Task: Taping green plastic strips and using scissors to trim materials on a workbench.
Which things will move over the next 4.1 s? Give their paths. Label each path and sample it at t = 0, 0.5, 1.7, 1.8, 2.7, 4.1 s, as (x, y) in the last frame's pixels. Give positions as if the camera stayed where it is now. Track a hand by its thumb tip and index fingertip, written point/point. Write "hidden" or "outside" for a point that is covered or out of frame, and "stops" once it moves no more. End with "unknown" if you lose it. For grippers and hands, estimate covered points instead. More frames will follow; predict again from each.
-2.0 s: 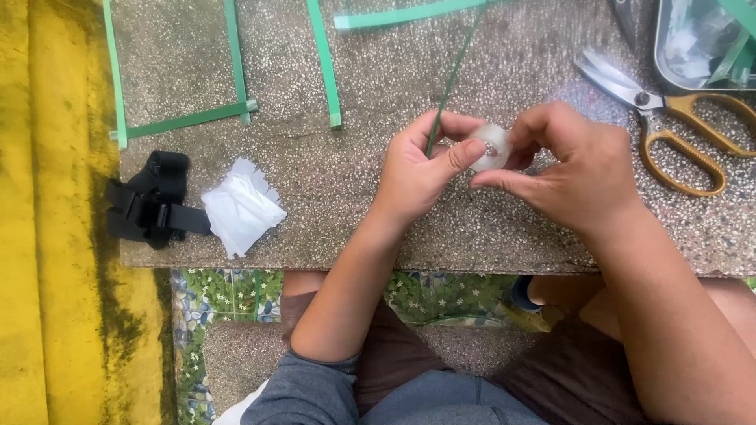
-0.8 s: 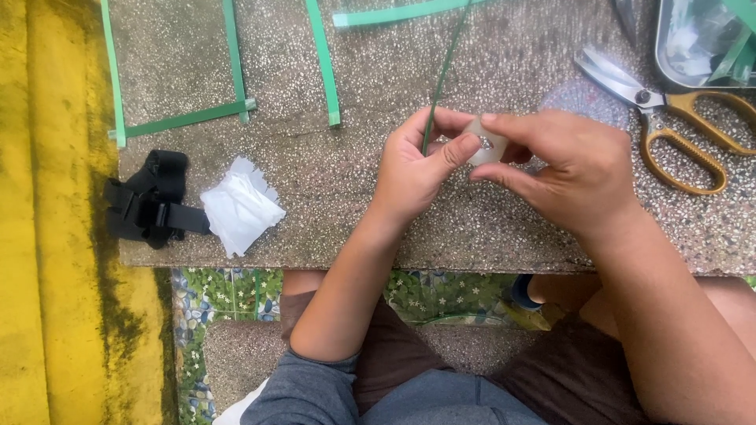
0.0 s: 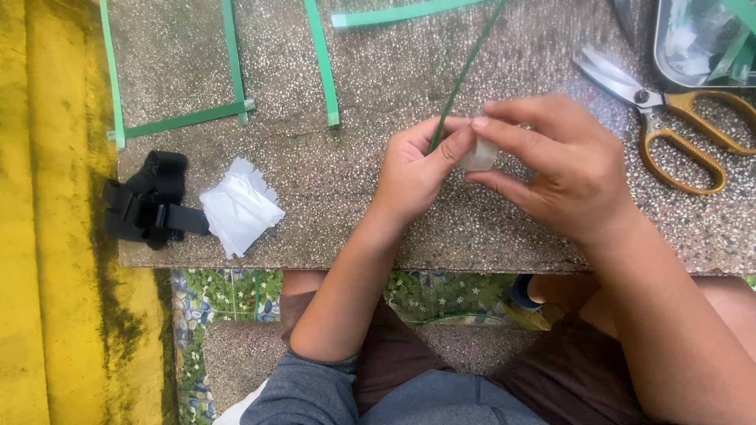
clear tape roll: (478, 151) (488, 138) (486, 153) (485, 152) (480, 141) (481, 147)
green plastic strip: (463, 73) (454, 82) (487, 71) (486, 70) (438, 105) (465, 75)
left hand: (471, 135)/(483, 135) (476, 142)/(481, 127) (477, 140)/(487, 126) (477, 140)/(486, 123) (465, 132)/(476, 118) (473, 137)/(479, 122)
right hand: (467, 167)/(478, 124) (478, 166)/(490, 117) (474, 198)/(503, 144) (472, 198)/(505, 148) (468, 170)/(492, 128) (471, 181)/(505, 147)

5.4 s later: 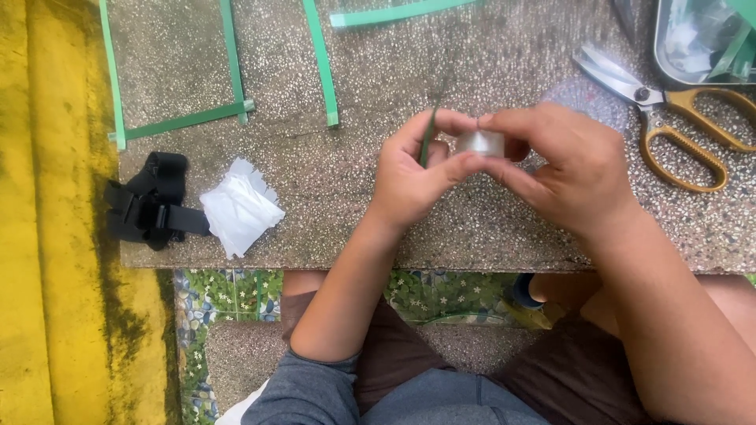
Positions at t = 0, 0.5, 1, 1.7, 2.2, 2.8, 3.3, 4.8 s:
green plastic strip: (437, 99) (461, 72) (464, 73) (455, 74) (450, 74) (457, 73) (441, 74) (469, 75)
left hand: (479, 160)/(472, 136) (483, 152)/(476, 130) (482, 153)/(476, 133) (478, 151)/(473, 128) (476, 146)/(469, 128) (478, 143)/(474, 131) (467, 131)/(474, 118) (485, 148)/(485, 125)
right hand: (473, 165)/(484, 130) (473, 196)/(500, 138) (472, 201)/(503, 146) (465, 189)/(506, 159) (465, 185)/(484, 142) (483, 144)/(489, 131) (474, 156)/(481, 118) (476, 170)/(484, 135)

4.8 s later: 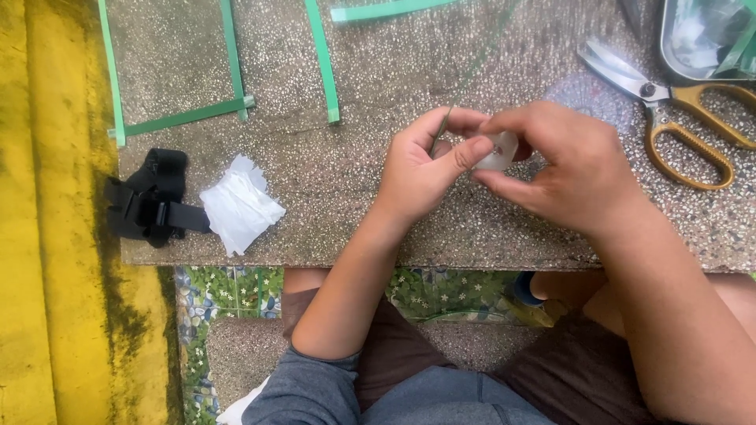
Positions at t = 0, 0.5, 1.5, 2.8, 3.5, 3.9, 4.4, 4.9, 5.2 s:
clear tape roll: (496, 150) (486, 136) (494, 154) (487, 153) stops
green plastic strip: (472, 71) (468, 70) (512, 74) (503, 75) (503, 74) (490, 74) (489, 75) (481, 76) (492, 77)
right hand: (478, 168)/(487, 131) (475, 155)/(484, 120) (485, 191)/(501, 152) (479, 196)/(506, 142) (477, 196)/(507, 146) (481, 187)/(512, 139) (482, 184)/(509, 135) (477, 182)/(505, 146) (479, 190)/(512, 143)

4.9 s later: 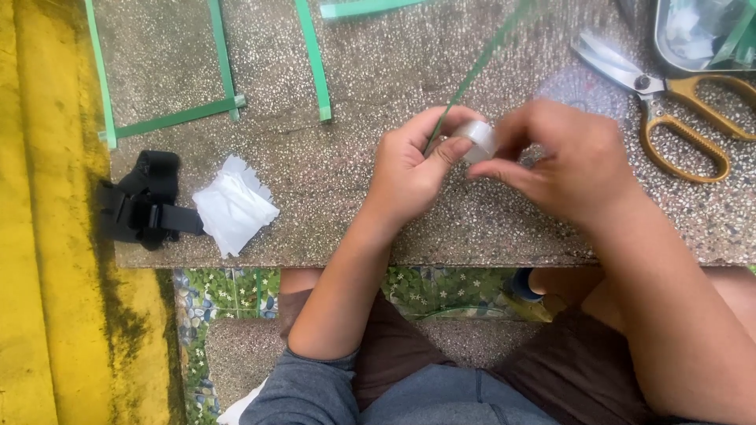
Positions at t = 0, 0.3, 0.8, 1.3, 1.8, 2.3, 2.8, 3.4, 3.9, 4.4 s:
clear tape roll: (475, 141) (479, 144) (479, 144) (477, 145) (481, 160) (480, 167) (476, 139) (501, 118) (463, 174) (480, 141)
green plastic strip: (474, 71) (485, 72) (484, 73) (474, 74) (525, 75) (534, 77) (447, 103) (397, 83) (415, 75) (438, 70)
left hand: (473, 142)/(481, 123) (475, 142)/(484, 125) (475, 142)/(484, 125) (472, 140)/(484, 119) (482, 153)/(494, 132) (480, 159)/(490, 139) (471, 131)/(486, 113) (408, 95)/(451, 77) (433, 108)/(462, 92) (440, 110)/(450, 120)
right hand: (471, 179)/(500, 142) (474, 187)/(506, 139) (473, 186)/(500, 139) (504, 145)/(502, 130) (506, 157)/(507, 154) (505, 162)/(515, 164) (489, 157)/(518, 116) (503, 125)/(505, 119) (458, 187)/(446, 178) (473, 158)/(472, 140)

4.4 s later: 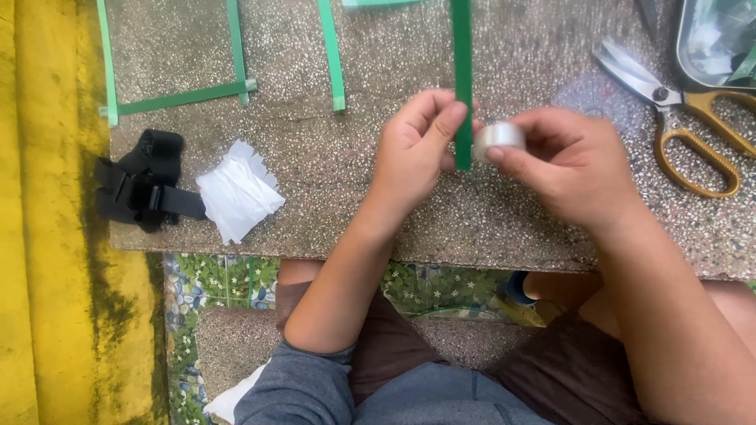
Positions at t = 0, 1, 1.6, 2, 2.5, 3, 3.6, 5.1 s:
green plastic strip: (463, 65) (468, 68) (486, 71) (485, 65) (461, 60) (476, 60) stops
left hand: (462, 106)/(470, 117) (469, 116)/(465, 79) (474, 129)/(474, 79) (471, 129)/(489, 108) (479, 131)/(471, 111) (484, 138)/(472, 104) (478, 138)/(469, 104) (470, 119)/(481, 103)
right hand: (491, 157)/(490, 139) (496, 151)/(497, 131) (502, 157)/(497, 136) (509, 153)/(504, 132) (510, 144)/(514, 127) (504, 147)/(505, 130) (496, 148)/(505, 132) (506, 140)/(508, 127)

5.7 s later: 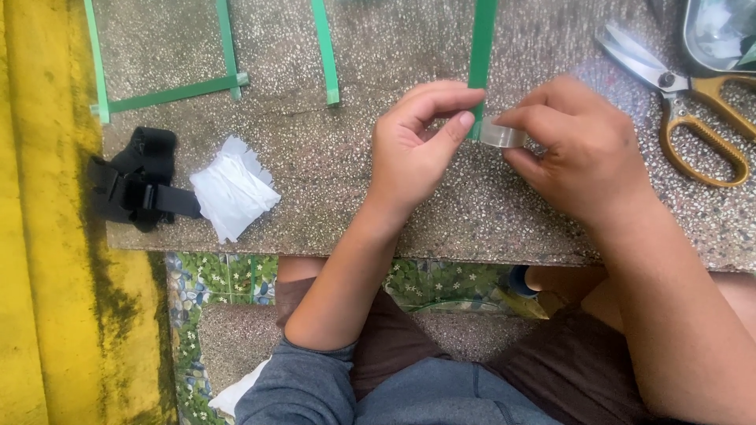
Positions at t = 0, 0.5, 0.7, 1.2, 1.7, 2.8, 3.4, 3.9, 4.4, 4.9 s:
clear tape roll: (503, 133) (502, 134) (502, 133) (501, 134) (505, 133) (486, 137) (495, 133) stops
green plastic strip: (481, 53) (482, 54) (482, 55) (485, 53) (491, 53) (467, 56) (465, 61) (467, 63) (482, 59) (458, 62)
left hand: (470, 117)/(477, 95) (482, 123)/(480, 96) (480, 124)/(478, 96) (479, 126)/(478, 91) (480, 130)/(476, 89) (470, 115)/(467, 85) (466, 114)/(465, 88) (468, 115)/(470, 92) (472, 118)/(481, 88) (464, 108)/(473, 89)
right hand: (501, 135)/(504, 121) (500, 137)/(504, 122) (498, 137)/(506, 123) (499, 134)/(502, 121) (500, 132)/(507, 122) (487, 135)/(496, 125) (495, 133)/(509, 126) (498, 132)/(513, 124) (482, 132)/(506, 131) (497, 129)/(514, 126)

